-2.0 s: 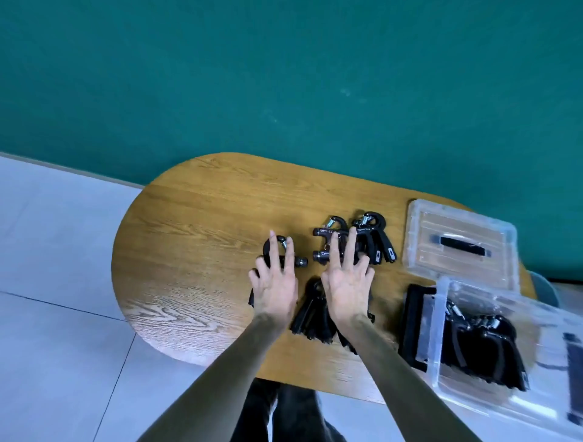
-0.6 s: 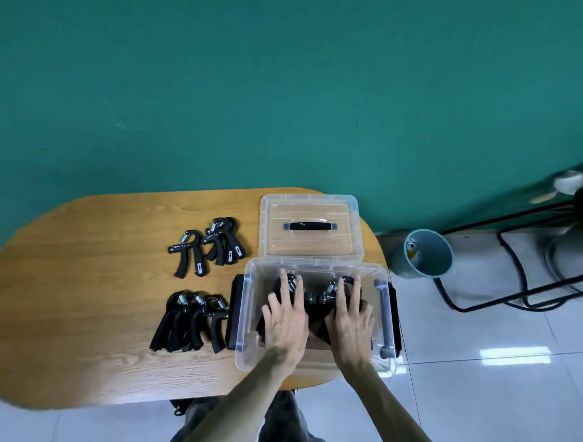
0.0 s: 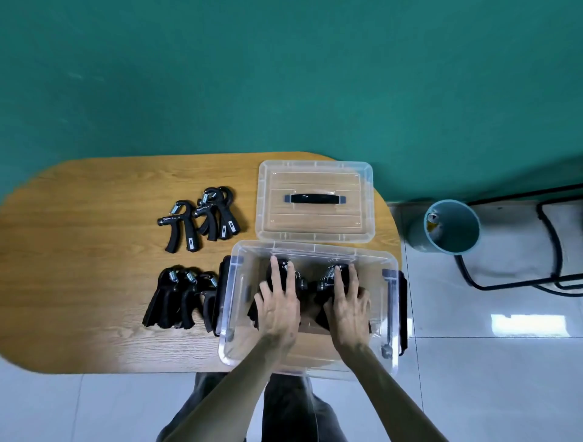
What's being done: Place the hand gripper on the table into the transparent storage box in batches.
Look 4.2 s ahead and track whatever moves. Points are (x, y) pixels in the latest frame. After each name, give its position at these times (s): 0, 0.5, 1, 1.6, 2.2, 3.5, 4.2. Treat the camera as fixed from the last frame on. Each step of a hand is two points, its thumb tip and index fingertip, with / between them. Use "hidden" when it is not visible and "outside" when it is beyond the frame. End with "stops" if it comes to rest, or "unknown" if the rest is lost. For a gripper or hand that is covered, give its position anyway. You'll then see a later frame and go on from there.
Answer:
black hand gripper: (162, 295) (162, 295) (162, 295) (162, 295) (162, 295) (126, 273) (109, 276)
black hand gripper: (180, 224) (180, 224) (180, 224) (180, 224) (180, 224) (178, 221) (169, 244)
left hand: (287, 298)/(285, 261) (289, 293)/(287, 261) (279, 294)/(272, 265) (160, 296)/(153, 262) (162, 300)/(150, 272) (128, 281)/(118, 251) (116, 285)/(96, 250)
right hand: (334, 305)/(342, 270) (333, 299)/(340, 269) (309, 289)/(320, 265) (191, 285)/(206, 253) (173, 270)/(187, 251) (154, 234)/(162, 209) (154, 256)/(152, 223)

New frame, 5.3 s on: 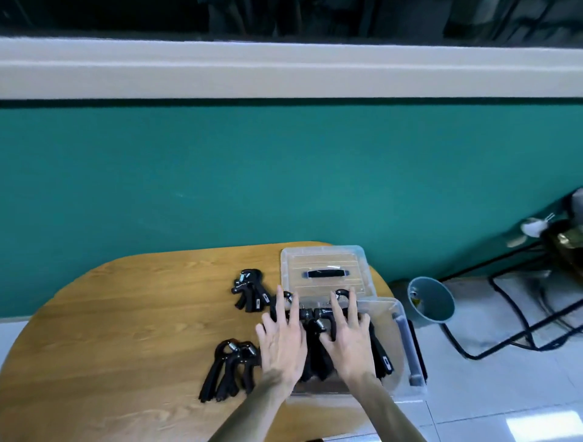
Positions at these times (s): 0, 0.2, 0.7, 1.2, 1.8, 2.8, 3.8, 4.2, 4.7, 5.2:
black hand gripper: (286, 321) (312, 330) (319, 339) stops
black hand gripper: (341, 319) (365, 328) (367, 340) stops
black hand gripper: (220, 368) (220, 368) (220, 368) (220, 368) (220, 368) (220, 368) (222, 365) (224, 366) (194, 356) (188, 322)
black hand gripper: (254, 288) (254, 288) (254, 288) (254, 288) (254, 288) (254, 288) (254, 288) (250, 286) (239, 302) (242, 304)
left hand: (296, 328)/(290, 293) (327, 337)/(319, 302) (328, 341)/(320, 312) (326, 345)/(323, 314) (336, 329)/(320, 313) (219, 347)/(212, 329) (237, 366)/(225, 334) (238, 371)/(227, 337) (204, 358)/(199, 326) (201, 327)/(195, 291)
right hand: (325, 338)/(336, 297) (352, 344)/(361, 305) (360, 358)/(364, 324) (359, 351)/(364, 322) (354, 323)/(360, 311) (244, 324)/(254, 318) (235, 306)/(237, 286) (241, 296)/(240, 275) (231, 312)/(230, 283) (232, 321)/(232, 284)

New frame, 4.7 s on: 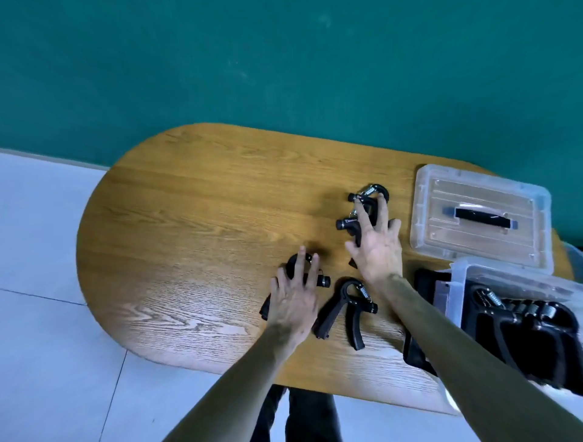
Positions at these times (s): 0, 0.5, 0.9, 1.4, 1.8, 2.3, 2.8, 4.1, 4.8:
black hand gripper: (297, 283) (324, 260) (436, 301) (554, 341) (522, 335) (497, 323) (500, 318) stops
black hand gripper: (364, 230) (412, 252) (530, 310) outside outside (565, 339) stops
left hand: (311, 291)/(310, 250) (344, 273)/(348, 216) (455, 310)/(473, 252) (574, 354)/outside (537, 343)/(547, 293) (511, 333)/(522, 287) (534, 328)/(511, 287) (379, 313)/(363, 274) (370, 312)/(345, 283)
right hand: (353, 241)/(361, 199) (394, 276)/(412, 220) (508, 334)/(551, 276) outside (581, 373)/outside (559, 356)/(573, 315) (561, 348)/(572, 315) (418, 267)/(418, 232) (357, 221)/(365, 195)

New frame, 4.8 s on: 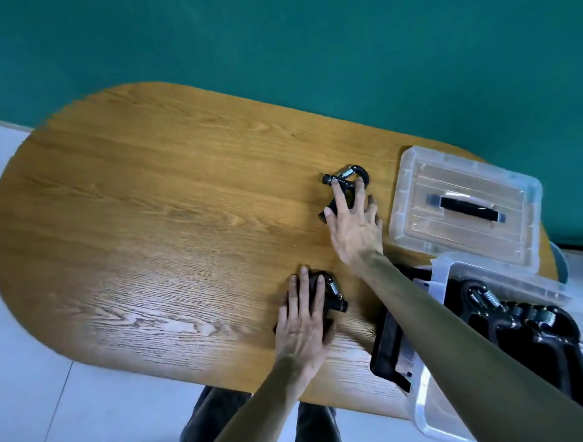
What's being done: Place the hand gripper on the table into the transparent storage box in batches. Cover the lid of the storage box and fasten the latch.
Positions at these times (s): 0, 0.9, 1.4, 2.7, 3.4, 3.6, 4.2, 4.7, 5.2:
black hand gripper: (314, 303) (293, 295) (281, 286) (458, 307) (437, 308) (434, 307) (438, 311) stops
black hand gripper: (348, 190) (344, 215) (339, 223) (542, 343) (518, 333) (517, 332) (518, 338) stops
left hand: (337, 312)/(313, 278) (314, 307)/(301, 262) (309, 296)/(288, 253) (538, 345)/(546, 288) (513, 339)/(515, 288) (517, 340)/(517, 289) outside/(558, 292) outside unknown
right hand: (329, 207)/(340, 178) (329, 225)/(336, 186) (328, 245)/(340, 196) outside (546, 364)/(564, 317) (544, 363)/(564, 315) outside outside outside

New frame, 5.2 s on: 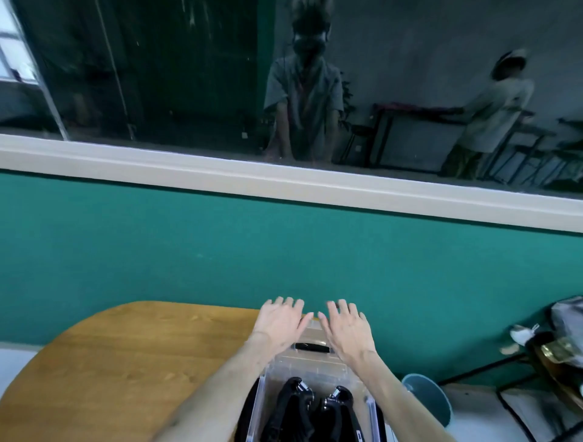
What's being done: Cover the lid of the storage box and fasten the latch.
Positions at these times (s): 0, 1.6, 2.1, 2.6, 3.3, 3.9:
clear box lid with black handle: (312, 347) (312, 347) (311, 339) (311, 331) (314, 312) (315, 388)

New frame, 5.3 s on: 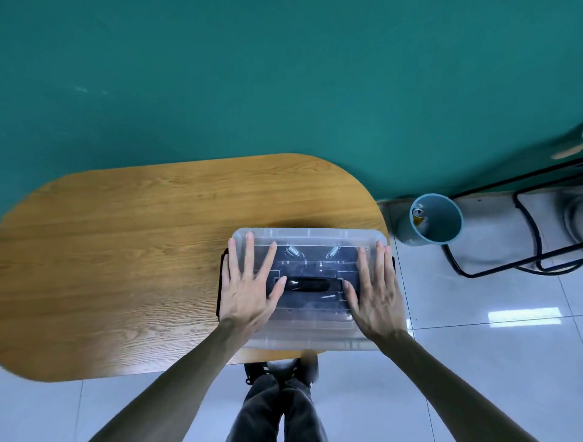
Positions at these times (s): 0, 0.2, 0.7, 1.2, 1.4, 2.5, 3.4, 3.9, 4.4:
left hand: (279, 277)/(267, 244) (281, 276)/(269, 243) (259, 287)/(231, 257) (262, 290)/(237, 257) (259, 288)/(238, 256) (260, 288)/(240, 258) (285, 293)/(252, 261) (278, 291)/(251, 261) (280, 290)/(257, 261)
right hand: (349, 281)/(368, 251) (351, 280)/(369, 249) (360, 287)/(385, 258) (356, 290)/(378, 256) (356, 289)/(379, 257) (360, 292)/(367, 266) (338, 293)/(365, 270) (341, 294)/(360, 269) (342, 291)/(356, 267)

